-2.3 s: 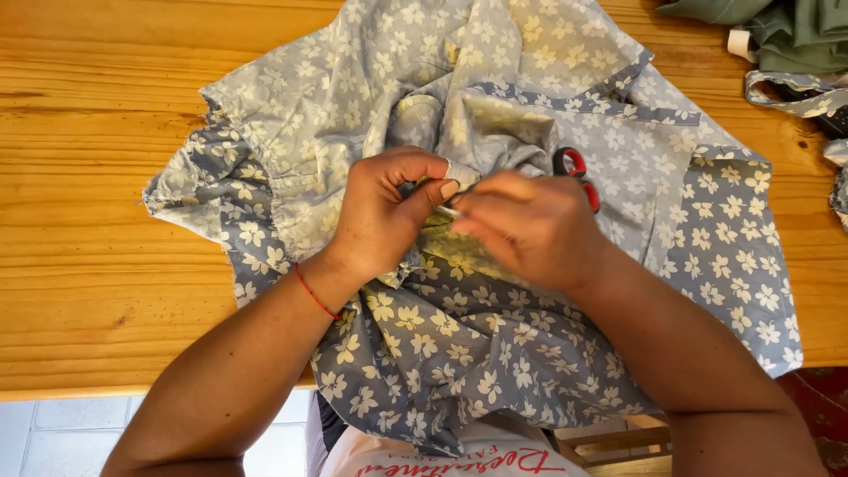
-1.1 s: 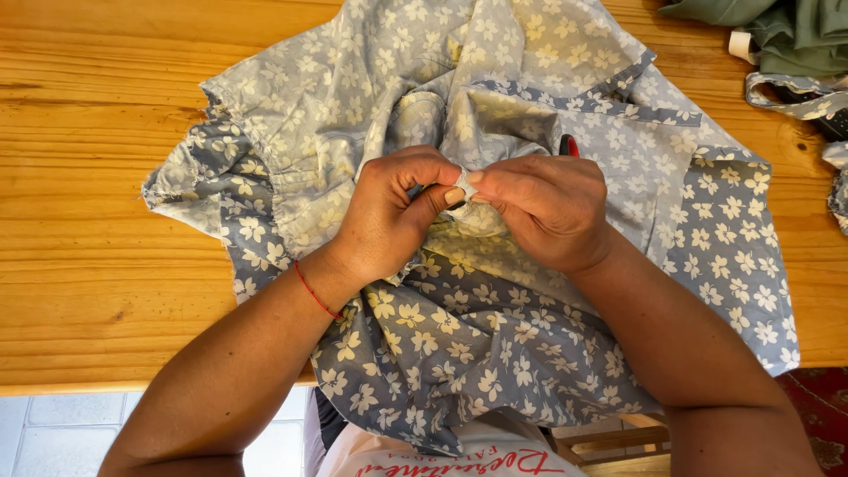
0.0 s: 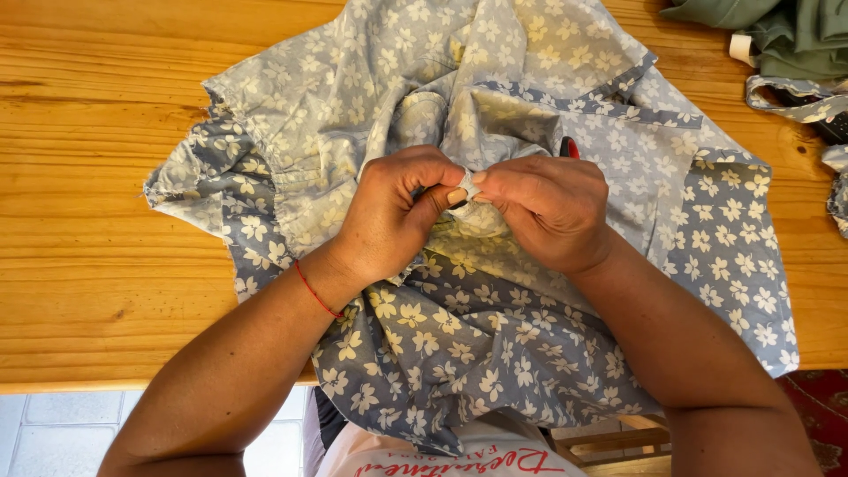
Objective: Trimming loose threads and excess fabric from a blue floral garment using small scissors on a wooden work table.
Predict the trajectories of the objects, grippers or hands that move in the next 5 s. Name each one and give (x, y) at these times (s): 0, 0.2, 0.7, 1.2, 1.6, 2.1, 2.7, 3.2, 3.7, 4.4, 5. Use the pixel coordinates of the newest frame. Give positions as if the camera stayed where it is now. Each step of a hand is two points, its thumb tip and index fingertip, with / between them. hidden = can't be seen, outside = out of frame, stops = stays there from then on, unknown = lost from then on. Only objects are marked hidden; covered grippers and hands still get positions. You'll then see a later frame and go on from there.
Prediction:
left hand: (467, 182)/(474, 182) (466, 183)/(472, 185) (462, 180)/(471, 178) (448, 168)/(453, 171) (455, 178)/(449, 157) (464, 182)/(449, 198) (464, 187)/(452, 210) (471, 186)/(454, 200) (503, 225)/(497, 228) (461, 187)/(468, 199) (460, 186)/(458, 209)
right hand: (481, 178)/(480, 187) (481, 181)/(486, 187) (489, 173)/(481, 191) (523, 153)/(503, 164) (471, 175)/(463, 178) (480, 179)/(486, 189) (474, 181)/(489, 204) (492, 181)/(508, 197) (485, 183)/(497, 198) (505, 198)/(492, 193) (464, 242)/(499, 206)

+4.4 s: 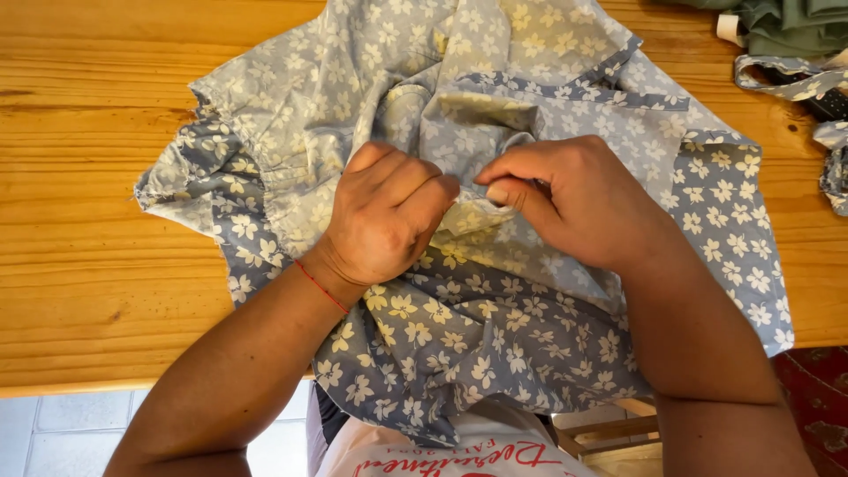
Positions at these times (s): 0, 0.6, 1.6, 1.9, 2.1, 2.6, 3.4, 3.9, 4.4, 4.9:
red and black scissors: (556, 141) (556, 141) (556, 141) (556, 141) (556, 141) (556, 141) (556, 141) (556, 141) (563, 125) (553, 134)
slim grey metal cutter: hidden hidden hidden hidden hidden hidden hidden (674, 105) (499, 197) (489, 215)
left hand: (443, 176)/(452, 189) (444, 176)/(443, 200) (456, 183)/(459, 193) (453, 171)/(449, 173) (463, 181)/(463, 182) (470, 183)/(471, 174) (453, 169)/(461, 166) (450, 167)/(449, 176) (447, 165)/(451, 165) (450, 167)/(457, 164)
right hand: (490, 187)/(477, 182) (451, 233)/(484, 195) (501, 138)/(517, 140) (509, 189)/(508, 187) (523, 131)/(511, 139) (460, 150)/(465, 134) (467, 165)/(462, 170) (629, 69)/(618, 79) (469, 175)/(460, 162) (464, 166)/(465, 170)

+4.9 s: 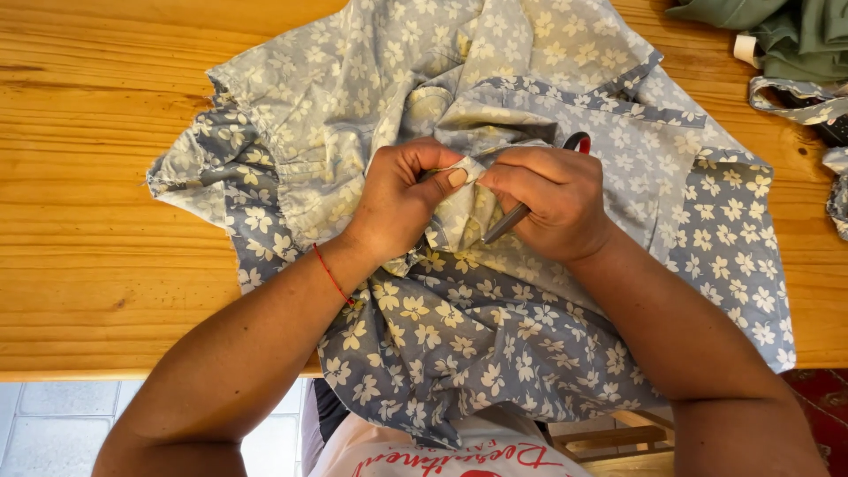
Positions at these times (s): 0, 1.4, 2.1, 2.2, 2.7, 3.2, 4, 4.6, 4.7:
red and black scissors: (576, 146) (635, 213) (633, 212) (634, 211) (630, 201) (606, 180) (598, 176) stops
slim grey metal cutter: (506, 223) (483, 166) (482, 169) (482, 168) (517, 155) (499, 178) (517, 175) (485, 188) (491, 180)
right hand: (484, 171)/(484, 176) (490, 168)/(514, 192) (491, 172)/(504, 192) (492, 171)/(500, 190) (494, 172)/(499, 165) (480, 159)/(477, 166) (483, 167)/(480, 170) (490, 164)/(481, 175) (492, 163)/(486, 170)

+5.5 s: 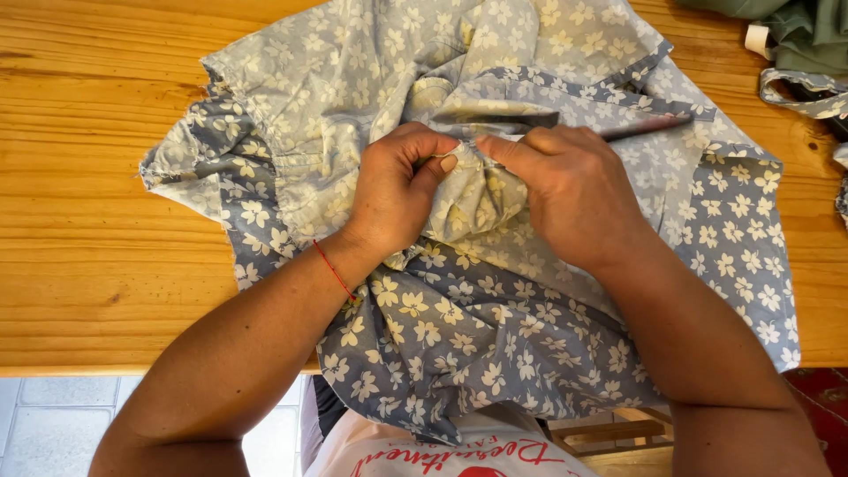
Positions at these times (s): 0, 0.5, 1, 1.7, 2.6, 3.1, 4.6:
red and black scissors: (623, 131) (633, 184) (622, 189) (628, 171) (623, 186) (619, 186) (631, 189)
left hand: (452, 156)/(463, 154) (457, 157)/(467, 154) (461, 160)/(473, 156) (458, 162)/(467, 159) (461, 161)/(473, 161) (461, 165)/(474, 163) (464, 170)/(480, 165)
right hand: (544, 163)/(487, 141) (503, 175)/(506, 173) (484, 168)/(503, 176) (515, 160)/(485, 138) (482, 165)/(495, 174) (481, 166)/(491, 175) (490, 172)/(499, 181)

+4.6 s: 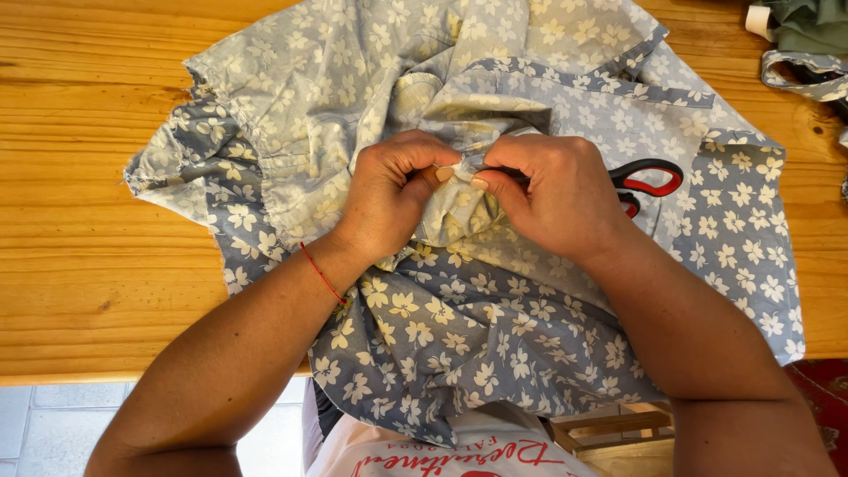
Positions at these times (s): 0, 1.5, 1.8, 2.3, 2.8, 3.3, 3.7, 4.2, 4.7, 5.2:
red and black scissors: (623, 182) (620, 187) (620, 187) (622, 191) (625, 191) (622, 191) (620, 194) (615, 195) (621, 195) (635, 198)

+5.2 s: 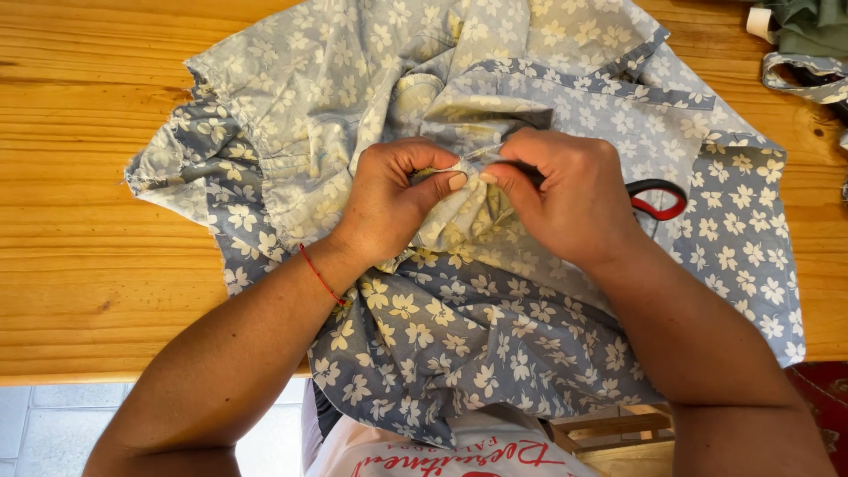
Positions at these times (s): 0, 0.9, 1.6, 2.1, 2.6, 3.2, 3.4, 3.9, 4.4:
red and black scissors: (636, 199) (626, 197) (625, 199) (624, 200) (623, 200) (622, 201) (621, 201) (620, 206) (615, 205)
right hand: (490, 159)/(504, 175) (477, 172)/(493, 181) (477, 170)/(494, 178) (477, 171)/(494, 183) (475, 171)/(489, 181) (475, 172)/(492, 183) (474, 171)/(491, 184) (476, 171)/(490, 185) (472, 164)/(490, 177)

